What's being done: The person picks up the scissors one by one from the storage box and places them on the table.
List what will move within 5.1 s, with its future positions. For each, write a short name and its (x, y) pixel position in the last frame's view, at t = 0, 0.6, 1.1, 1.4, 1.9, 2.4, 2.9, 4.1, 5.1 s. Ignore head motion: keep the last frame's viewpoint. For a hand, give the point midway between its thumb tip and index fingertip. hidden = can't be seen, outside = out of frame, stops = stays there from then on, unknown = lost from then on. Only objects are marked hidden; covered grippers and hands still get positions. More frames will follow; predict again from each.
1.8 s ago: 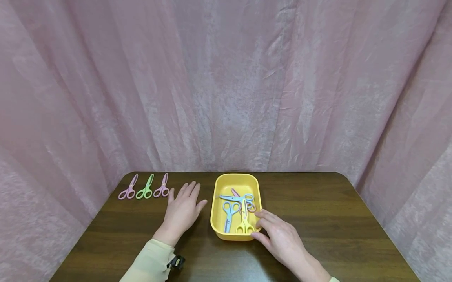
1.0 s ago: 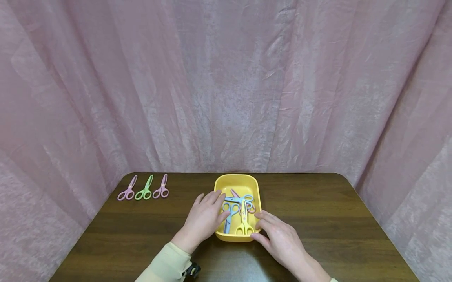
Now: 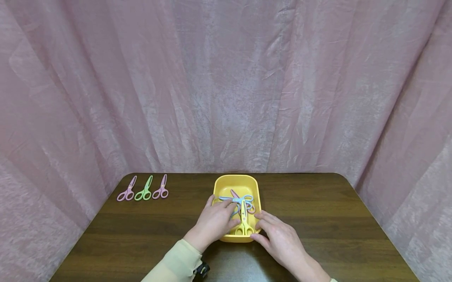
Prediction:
left hand: (235, 213) (235, 219) (234, 223) (233, 224) (236, 226) (233, 226) (239, 221) (238, 228) (239, 228)

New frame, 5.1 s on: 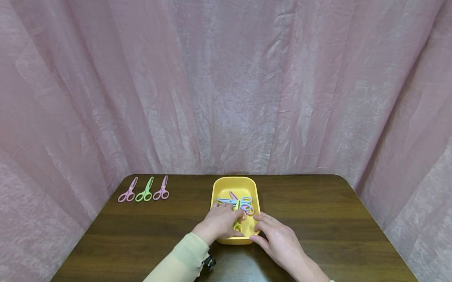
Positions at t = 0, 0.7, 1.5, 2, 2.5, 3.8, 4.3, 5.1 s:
yellow scissors: (237, 219) (237, 210) (224, 195) (214, 195) (202, 195) (191, 211) stops
left hand: (239, 229) (239, 220) (226, 209) (217, 207) (205, 205) (194, 220) (196, 220) (197, 227)

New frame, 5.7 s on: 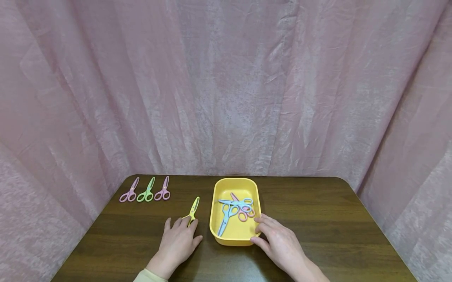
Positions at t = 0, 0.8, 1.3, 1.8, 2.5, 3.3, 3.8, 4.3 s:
yellow scissors: (192, 212) (190, 204) (188, 199) (187, 194) (183, 190) stops
left hand: (198, 229) (195, 219) (193, 212) (192, 207) (190, 201) stops

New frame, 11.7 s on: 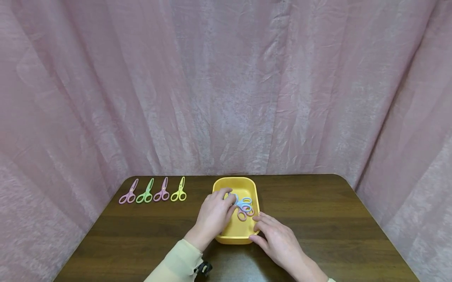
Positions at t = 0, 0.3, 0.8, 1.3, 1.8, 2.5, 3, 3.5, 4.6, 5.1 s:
light blue scissors: (227, 205) (225, 206) (218, 209) (209, 209) (201, 210) (196, 221) (194, 228) (191, 232) (191, 231) (191, 224)
left hand: (233, 204) (228, 201) (219, 201) (208, 197) (199, 198) (196, 208) (196, 215) (195, 219) (187, 222) (184, 224)

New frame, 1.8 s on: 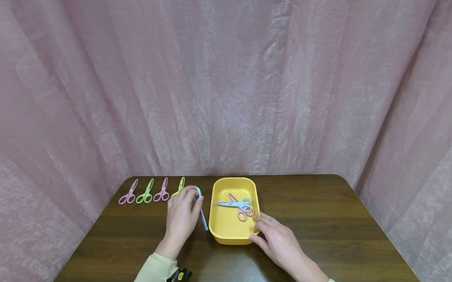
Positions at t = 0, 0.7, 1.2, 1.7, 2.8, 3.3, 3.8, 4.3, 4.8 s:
light blue scissors: (201, 210) (196, 222) (194, 229) (191, 232) (191, 231) (191, 224) (192, 221) stops
left hand: (199, 198) (196, 208) (196, 215) (195, 219) (188, 222) (184, 224) (184, 222) (186, 222) (191, 229)

